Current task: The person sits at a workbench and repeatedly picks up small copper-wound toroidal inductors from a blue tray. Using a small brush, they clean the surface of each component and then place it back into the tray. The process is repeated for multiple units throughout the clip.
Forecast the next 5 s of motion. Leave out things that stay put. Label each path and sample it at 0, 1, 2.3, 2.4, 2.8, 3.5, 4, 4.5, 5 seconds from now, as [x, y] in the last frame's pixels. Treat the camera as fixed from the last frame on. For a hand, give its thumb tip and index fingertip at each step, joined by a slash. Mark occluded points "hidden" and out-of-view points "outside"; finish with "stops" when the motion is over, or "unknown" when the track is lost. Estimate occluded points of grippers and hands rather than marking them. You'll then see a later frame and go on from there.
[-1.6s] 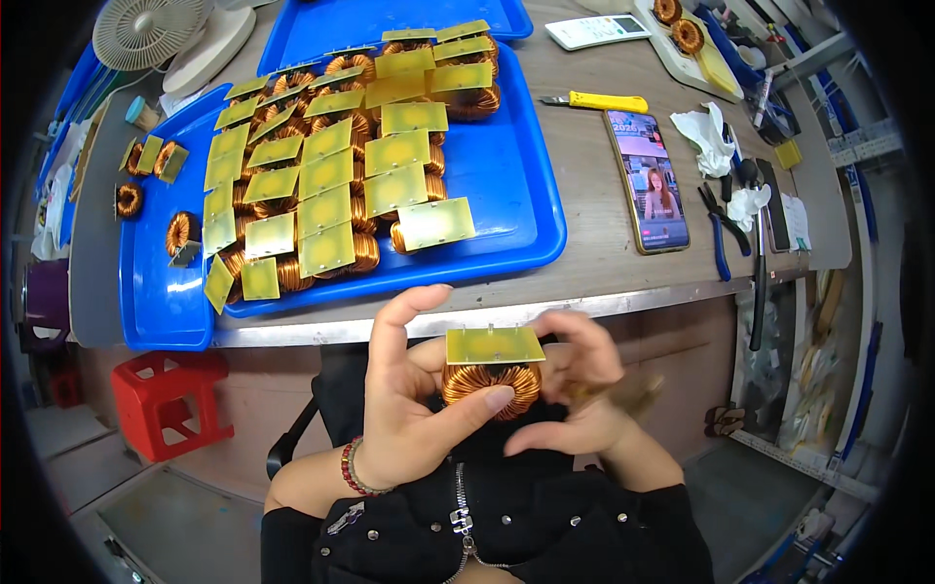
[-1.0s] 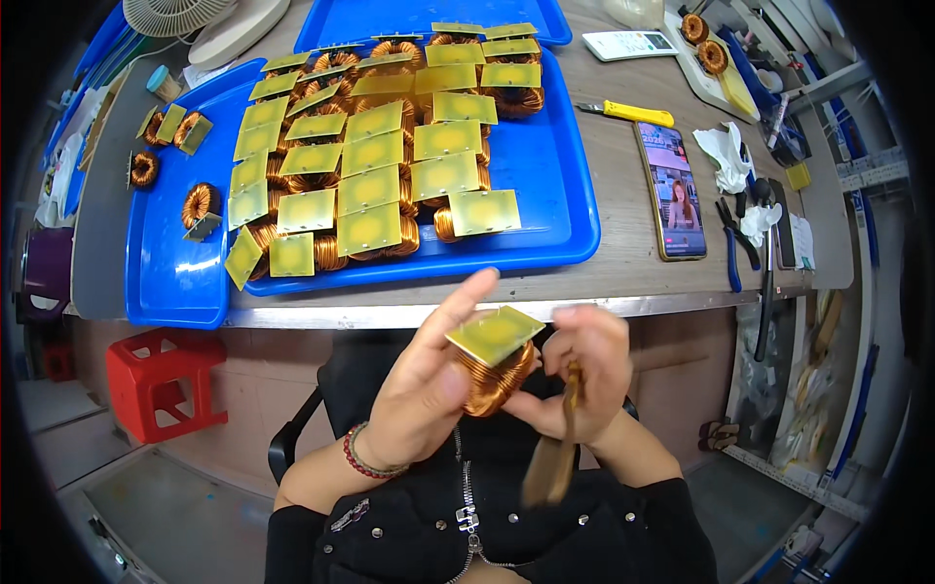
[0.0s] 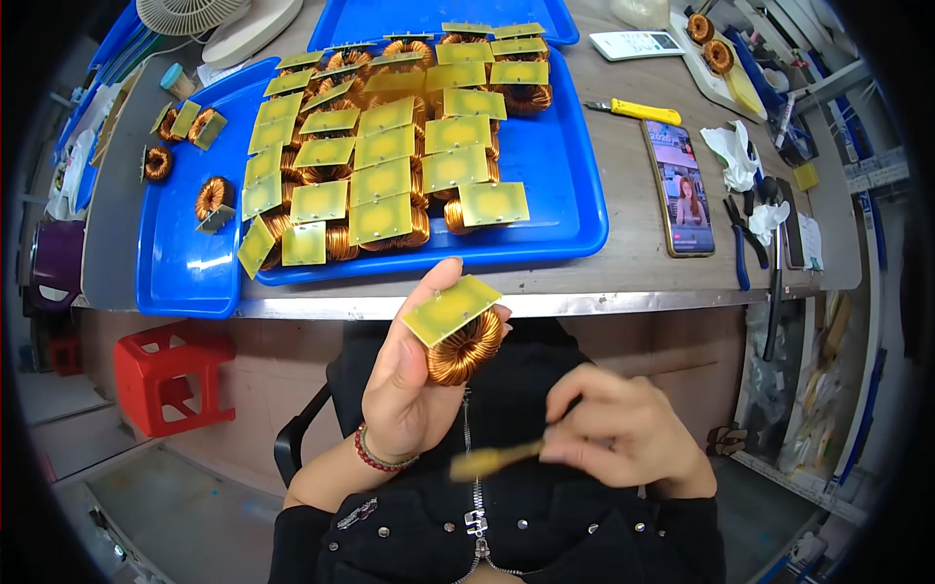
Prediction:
small yellow-handled brush: [533, 450] [571, 329] [635, 300] [612, 370] [561, 386] [579, 342] [667, 349] [634, 339] [650, 344]
copper toroidal inductor with yellow base: [459, 333] [465, 346] [474, 351] [475, 353] [477, 348] [484, 356] [512, 366] [523, 368] [516, 373]
left hand: [402, 348]/[451, 259] [394, 324]/[476, 269] [404, 318]/[487, 269] [411, 320]/[483, 273] [407, 335]/[475, 257] [418, 304]/[486, 270] [457, 352]/[480, 306] [502, 384]/[503, 320] [464, 329]/[509, 311]
right hand: [553, 456]/[570, 440] [592, 333]/[602, 332] [657, 324]/[663, 314] [619, 362]/[628, 362] [577, 396]/[592, 381] [594, 351]/[612, 337] [584, 391]/[624, 354] [532, 376]/[584, 363] [639, 365]/[668, 327]

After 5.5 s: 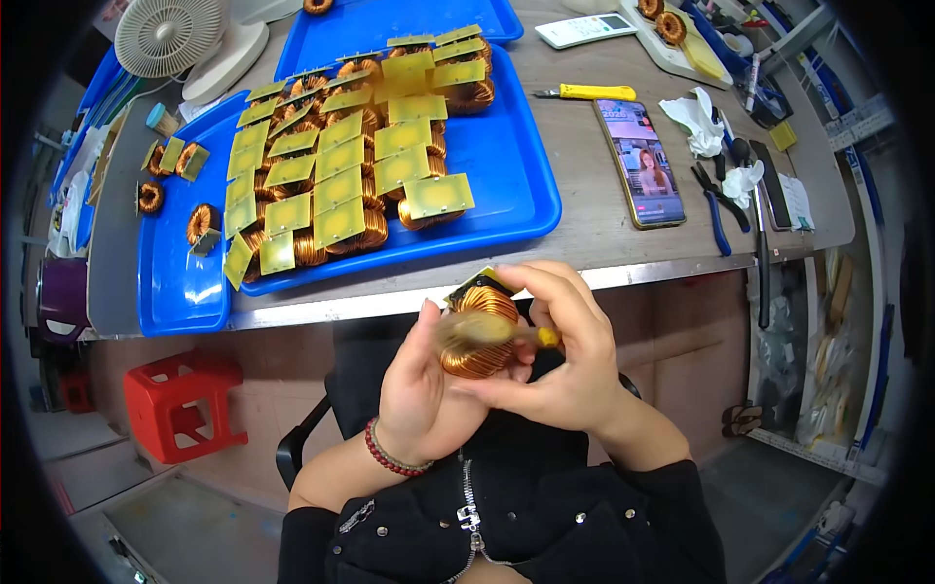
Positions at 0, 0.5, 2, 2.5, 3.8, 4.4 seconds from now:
small yellow-handled brush: [511, 334] [521, 297] [509, 167] [533, 163] [531, 411] [547, 330]
copper toroidal inductor with yellow base: [479, 321] [468, 341] [473, 101] stops
copper toroidal inductor with yellow base: [203, 228] [203, 228] hidden [207, 263] [446, 375] [423, 354]
left hand: [413, 300]/[504, 298] [489, 357]/[427, 316] [211, 196]/[225, 147] [217, 294]/[208, 234] [386, 377]/[405, 291] [373, 339]/[440, 288]
right hand: [475, 385]/[504, 269] [508, 356]/[459, 308] [498, 154]/[486, 131] [519, 153]/[511, 134] [465, 417]/[468, 333] [533, 366]/[564, 323]

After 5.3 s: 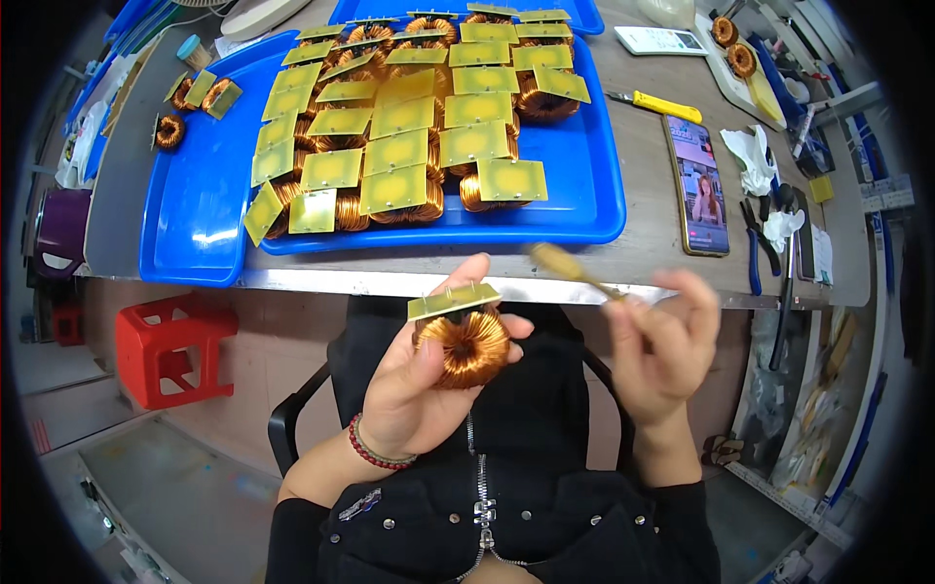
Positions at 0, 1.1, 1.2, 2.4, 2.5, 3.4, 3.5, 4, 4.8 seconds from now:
small yellow-handled brush: [606, 291] [630, 292] [621, 323] [643, 351] [527, 356] [620, 335] [582, 369] [667, 346] [571, 186]
copper toroidal inductor with yellow base: [463, 337] [464, 350] [468, 348] [469, 336] [491, 330] [497, 346] [504, 345] [631, 244] [556, 112]
left hand: [407, 321]/[479, 258] [421, 309]/[493, 273] [419, 310]/[493, 273] [429, 282]/[491, 290] [435, 284]/[515, 299] [493, 364]/[467, 323] [498, 360]/[476, 320] [580, 278]/[605, 209] [230, 99]/[242, 66]
right hand: [600, 326]/[625, 324] [600, 340]/[615, 338] [609, 341]/[627, 337] [570, 374]/[615, 281] [499, 391]/[547, 262] [613, 363]/[619, 295] [577, 366]/[592, 338] [641, 299]/[672, 300] [580, 181]/[558, 142]

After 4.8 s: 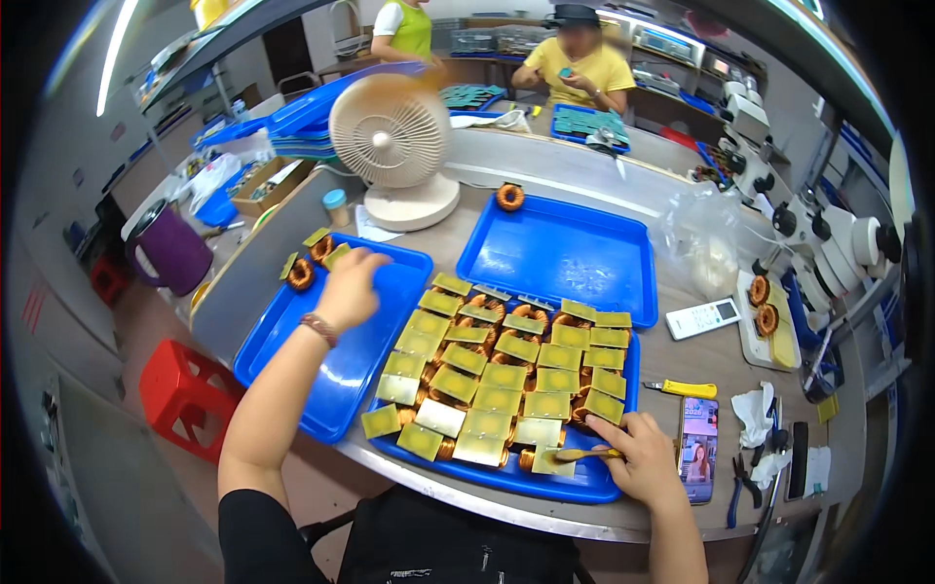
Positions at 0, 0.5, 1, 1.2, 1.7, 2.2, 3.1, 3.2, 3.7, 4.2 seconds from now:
small yellow-handled brush: [596, 454] [615, 465] [645, 485] [659, 500] [557, 534] outside [531, 579] [601, 526] [534, 566] outside
copper toroidal inductor with yellow base: [370, 289] [372, 292] [365, 323] [349, 342] [464, 557] [501, 557] [506, 544] [500, 541] [485, 529] [502, 535]
left hand: [367, 287]/[384, 264] [363, 312]/[378, 298] [358, 341]/[376, 307] [356, 367]/[359, 322] outside/[482, 519] [470, 558]/[509, 503] [478, 523]/[532, 504] [470, 517]/[523, 499] [451, 536]/[488, 473] [459, 513]/[526, 486]
right hand: [604, 450]/[596, 423] [622, 466]/[615, 435] [642, 485]/[649, 460] [646, 509]/[665, 479] [566, 534]/[586, 542] outside/[532, 530] [534, 579]/outside [606, 533]/[610, 539] [532, 576]/[542, 570] outside

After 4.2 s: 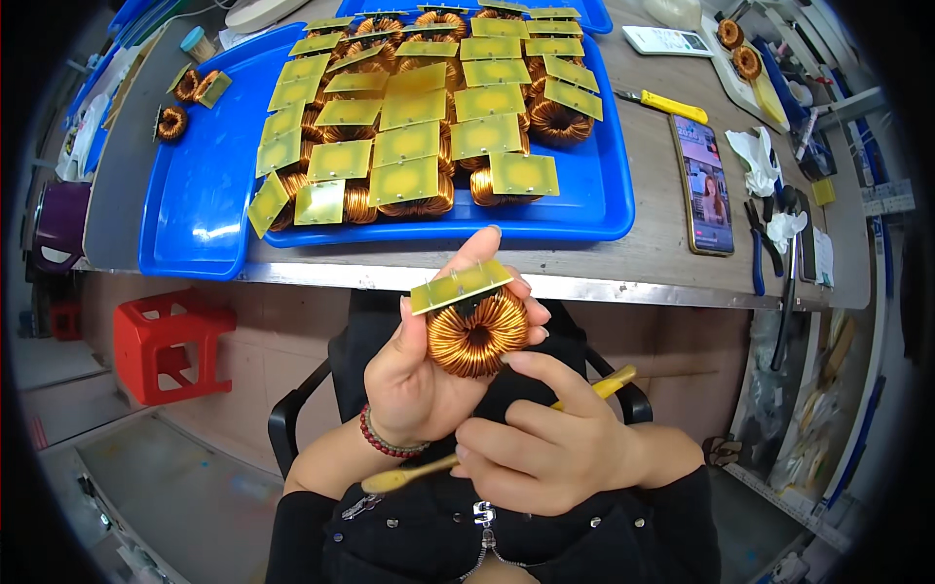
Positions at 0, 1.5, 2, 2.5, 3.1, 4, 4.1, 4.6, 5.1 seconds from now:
small yellow-handled brush: [489, 445] [580, 353] [585, 356] [631, 361] [626, 328] [609, 375] [561, 402] [589, 344] [562, 328]
copper toroidal inductor with yellow base: [472, 321] [467, 320] [473, 320] [482, 335] [481, 344] [495, 328] [484, 317] [507, 336] [511, 337]
left hand: [392, 304]/[489, 234] [397, 317]/[475, 222] [401, 288]/[482, 231] [411, 315]/[501, 241] [440, 312]/[495, 261] [438, 303]/[500, 241] [420, 295]/[493, 237] [450, 292]/[517, 258] [465, 294]/[541, 314]
right hand: [477, 465]/[498, 460] [586, 361]/[606, 364] [589, 359]/[624, 349] [629, 360]/[664, 354] [626, 338]/[648, 333] [618, 381]/[640, 379] [564, 413]/[575, 410] [595, 346]/[613, 346] [506, 408]/[538, 274]

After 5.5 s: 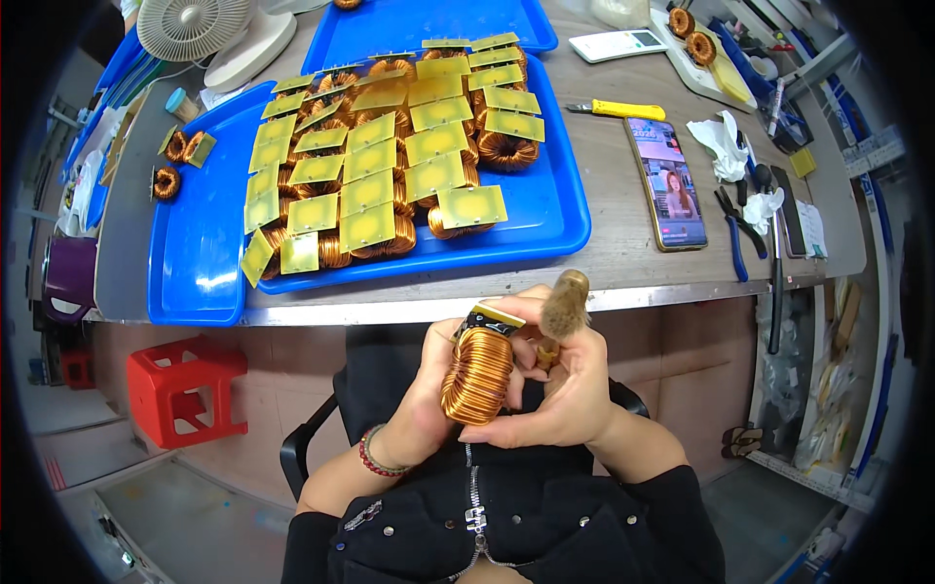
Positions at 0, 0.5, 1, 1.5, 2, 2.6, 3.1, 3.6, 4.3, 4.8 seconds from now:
small yellow-handled brush: [555, 324] [520, 331] [607, 260] [576, 277] [566, 211] [561, 235] [583, 244] [609, 208] [510, 337] [561, 312]
copper toroidal inductor with yellow base: [481, 366] [469, 350] [493, 339] [553, 208] [535, 191] [514, 171] stops
copper toroidal inductor with yellow base: [199, 147] [199, 147] [199, 147] [199, 147] [199, 147] [199, 147] [209, 153] [218, 185] [405, 405] [433, 379]
left hand: [434, 409]/[489, 325] [494, 364]/[437, 339] [497, 364]/[476, 322] [535, 231]/[564, 162] [536, 204]/[536, 151] [394, 162]/[384, 92] [221, 159]/[204, 137] [224, 208]/[227, 166] [421, 459]/[374, 336] [387, 399]/[445, 319]
right hand: [474, 434]/[485, 303] [502, 358]/[455, 323] [603, 273]/[617, 239] [552, 246]/[579, 231] [536, 210]/[566, 206] [537, 220]/[578, 214] [553, 219]/[597, 225] [598, 218]/[615, 192] [529, 333]/[532, 334] [569, 319]/[581, 313]

